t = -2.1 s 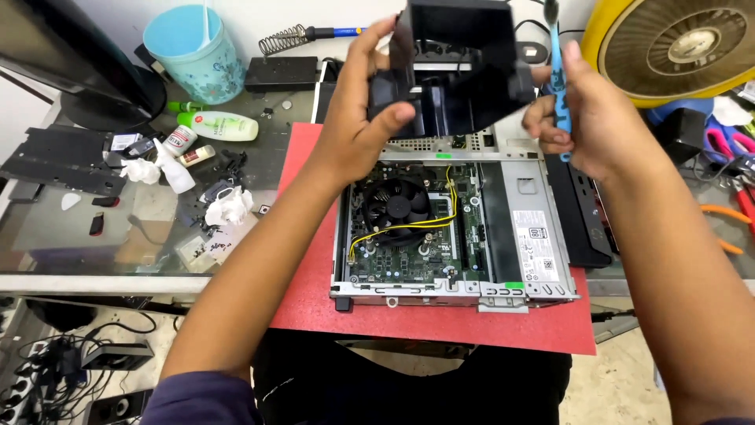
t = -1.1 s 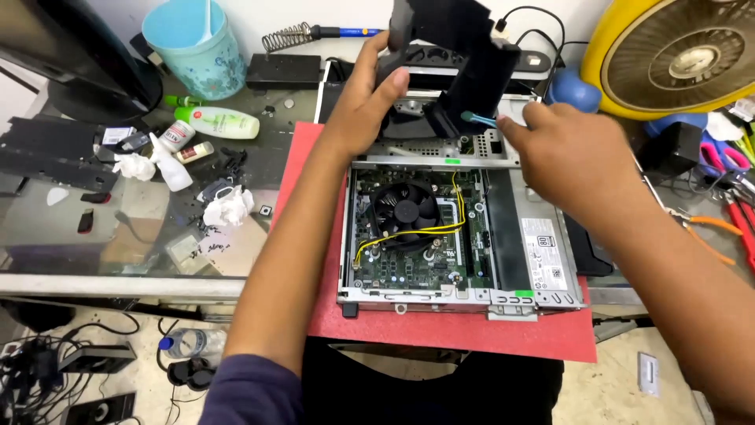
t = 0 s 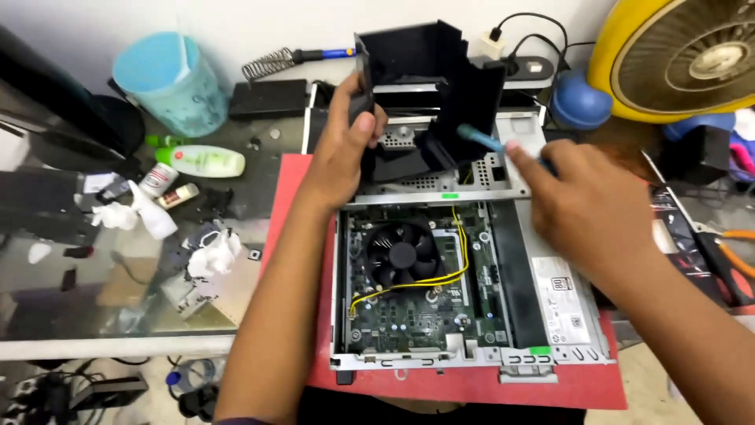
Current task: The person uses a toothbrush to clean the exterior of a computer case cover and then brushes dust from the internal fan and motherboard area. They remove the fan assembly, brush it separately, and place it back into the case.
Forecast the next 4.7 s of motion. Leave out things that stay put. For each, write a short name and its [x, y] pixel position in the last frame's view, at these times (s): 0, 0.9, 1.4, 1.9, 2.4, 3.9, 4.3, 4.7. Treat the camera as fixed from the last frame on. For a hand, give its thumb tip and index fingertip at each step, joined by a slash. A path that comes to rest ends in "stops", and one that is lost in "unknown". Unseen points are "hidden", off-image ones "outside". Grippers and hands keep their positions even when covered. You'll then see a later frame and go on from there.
black plastic fan shroud: [427, 100] [447, 113] [425, 126] [406, 160] [406, 160] [436, 119] stops
blue toothbrush: [505, 149] [460, 190] [470, 173] [475, 171] [474, 170] [473, 167] [489, 161] [525, 165]
left hand: [366, 118]/[373, 75] [390, 141]/[387, 79] [389, 160]/[366, 77] [370, 300]/[363, 250] [343, 313]/[319, 280] [378, 163]/[362, 103] [377, 156]/[362, 93] [384, 167]/[370, 102]
right hand: [552, 182]/[514, 149] [505, 211]/[470, 177] [494, 199]/[474, 168] [509, 198]/[479, 166] [509, 196]/[483, 166] [513, 205]/[482, 165] [538, 196]/[499, 162] [568, 187]/[534, 169]

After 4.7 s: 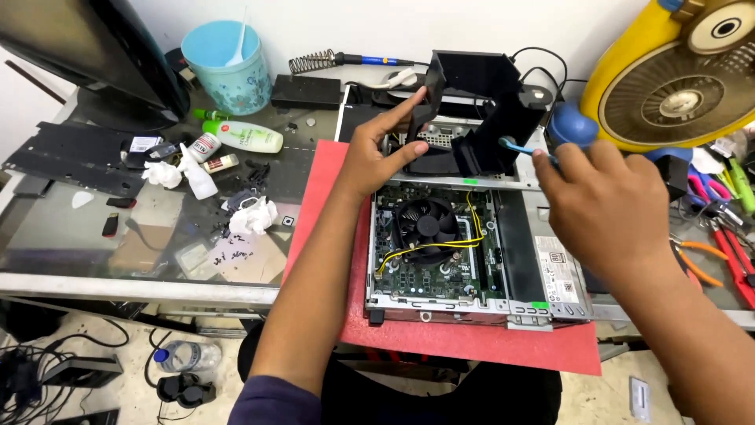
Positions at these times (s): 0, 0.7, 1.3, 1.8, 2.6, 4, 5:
black plastic fan shroud: [474, 112] [475, 112] [478, 112] [481, 112] [483, 113] [465, 86] [465, 85]
blue toothbrush: [538, 155] [552, 115] [535, 141] [525, 170] [493, 184] [535, 147] [503, 135]
left hand: [427, 145]/[423, 92] [433, 147]/[429, 93] [432, 145]/[427, 92] [435, 150]/[429, 95] [431, 146]/[428, 95] [420, 127]/[401, 94] [425, 151]/[399, 106]
right hand: [570, 173]/[545, 158] [591, 124]/[579, 143] [558, 162]/[544, 148] [547, 207]/[534, 171] [510, 210]/[509, 190] [562, 179]/[548, 152] [518, 168]/[511, 139]

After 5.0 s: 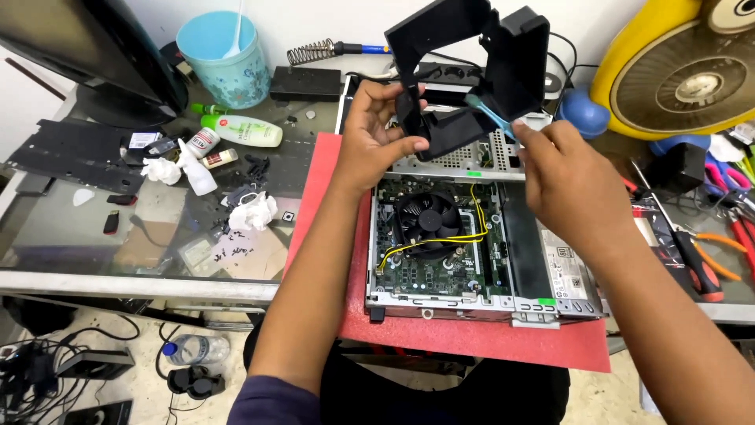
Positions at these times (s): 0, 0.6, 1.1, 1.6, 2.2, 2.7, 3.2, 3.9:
black plastic fan shroud: [467, 73] [457, 80] [429, 85] [442, 67] [490, 89] [481, 109] [452, 121] [438, 101]
blue toothbrush: [507, 126] [449, 203] [351, 331] [615, 64] [601, 83] [623, 68] [633, 91] [560, 151]
left hand: [426, 144]/[398, 97] [410, 133]/[383, 98] [403, 129]/[371, 94] [422, 155]/[359, 63] [431, 165]/[406, 76] [416, 135]/[405, 103] [390, 115]/[395, 130] [389, 114]/[400, 106]

